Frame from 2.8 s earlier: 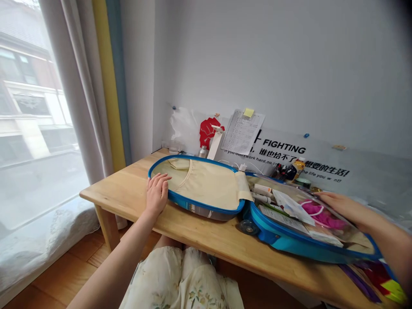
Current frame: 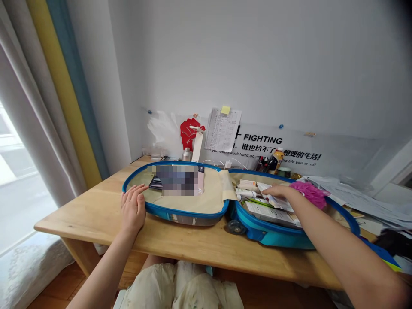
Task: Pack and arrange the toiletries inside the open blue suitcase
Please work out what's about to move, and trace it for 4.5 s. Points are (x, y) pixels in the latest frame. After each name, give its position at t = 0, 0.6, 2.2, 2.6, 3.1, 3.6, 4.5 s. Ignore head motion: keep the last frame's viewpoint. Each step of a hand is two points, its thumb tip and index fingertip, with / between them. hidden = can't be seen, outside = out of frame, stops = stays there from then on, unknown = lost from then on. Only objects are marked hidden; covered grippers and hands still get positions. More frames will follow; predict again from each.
white plastic packet: (277, 199) (203, 178) (162, 193) stops
white toothpaste tube: (245, 193) (245, 193) (245, 193) (245, 193) (244, 192) (245, 192) (185, 197)
left hand: (140, 193)/(148, 187) (141, 193)/(148, 186) (153, 198)/(155, 188) stops
right hand: (257, 189)/(265, 185) (200, 180)/(202, 167) unknown

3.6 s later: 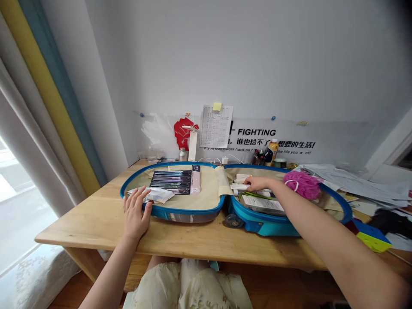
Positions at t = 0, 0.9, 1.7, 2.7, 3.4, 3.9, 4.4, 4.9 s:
white toothpaste tube: (240, 186) (182, 196) stops
lime green toothbrush: (257, 194) (257, 194) (254, 194) (200, 182) (188, 196) stops
pink and green toothbrush: hidden hidden hidden hidden hidden (248, 191) (253, 188) (232, 160)
right hand: (247, 192)/(244, 189) (185, 203)/(187, 196) (260, 199)/(254, 193) (205, 182)/(199, 181) (209, 169)/(204, 170) (243, 192)/(244, 191) (243, 183)/(247, 183) (237, 154)/(237, 152)

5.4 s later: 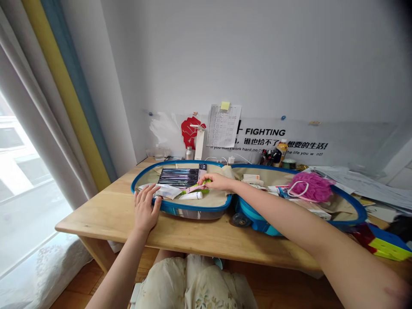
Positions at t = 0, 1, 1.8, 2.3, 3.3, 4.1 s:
pink and green toothbrush: (196, 186) (189, 191) stops
pink and green toothbrush: hidden hidden (243, 184) (248, 162) (199, 186) (199, 186)
right hand: (205, 186)/(199, 185) (245, 193)/(251, 194) (244, 188)/(247, 189) (261, 148)/(250, 154) (216, 172)/(213, 171) (284, 209)/(268, 202)

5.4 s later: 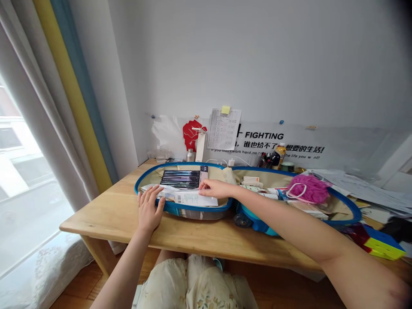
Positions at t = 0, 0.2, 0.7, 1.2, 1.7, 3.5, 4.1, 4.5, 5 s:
black cylindrical bottle: hidden hidden (284, 210) (247, 186) (218, 168) (193, 167) stops
pink bath pouf: (308, 189) (308, 189) (308, 189) (308, 189) (308, 189) hidden (159, 170) (160, 175) (160, 175)
right hand: (199, 193)/(199, 190) (219, 176)/(216, 176) (288, 223)/(277, 215) unknown

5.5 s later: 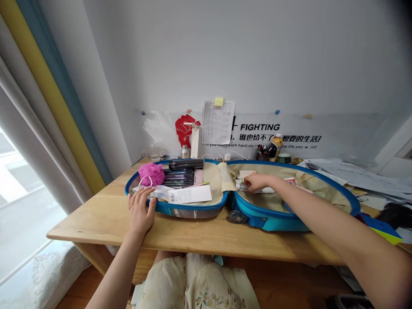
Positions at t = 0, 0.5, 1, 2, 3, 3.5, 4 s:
small clear bottle with white cap: (243, 185) (204, 168) (176, 183) (170, 183) stops
small white tube: (267, 190) (267, 190) (267, 190) (263, 190) (189, 181) stops
right hand: (247, 193)/(247, 187) (207, 176)/(209, 174) (179, 189)/(181, 186) (254, 195)/(256, 186) (190, 183)/(192, 182) (234, 170)/(236, 169) (251, 186)/(252, 185)

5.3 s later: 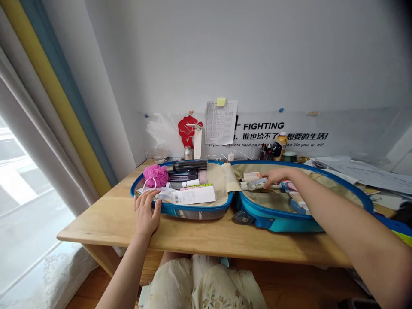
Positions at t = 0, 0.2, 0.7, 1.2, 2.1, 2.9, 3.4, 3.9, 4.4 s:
clear spray bottle: (247, 168) (245, 165) (187, 174) (179, 178) stops
pale white lotion bottle: hidden (256, 188) hidden hidden (254, 188) (253, 187) (213, 166) (180, 185) (183, 186)

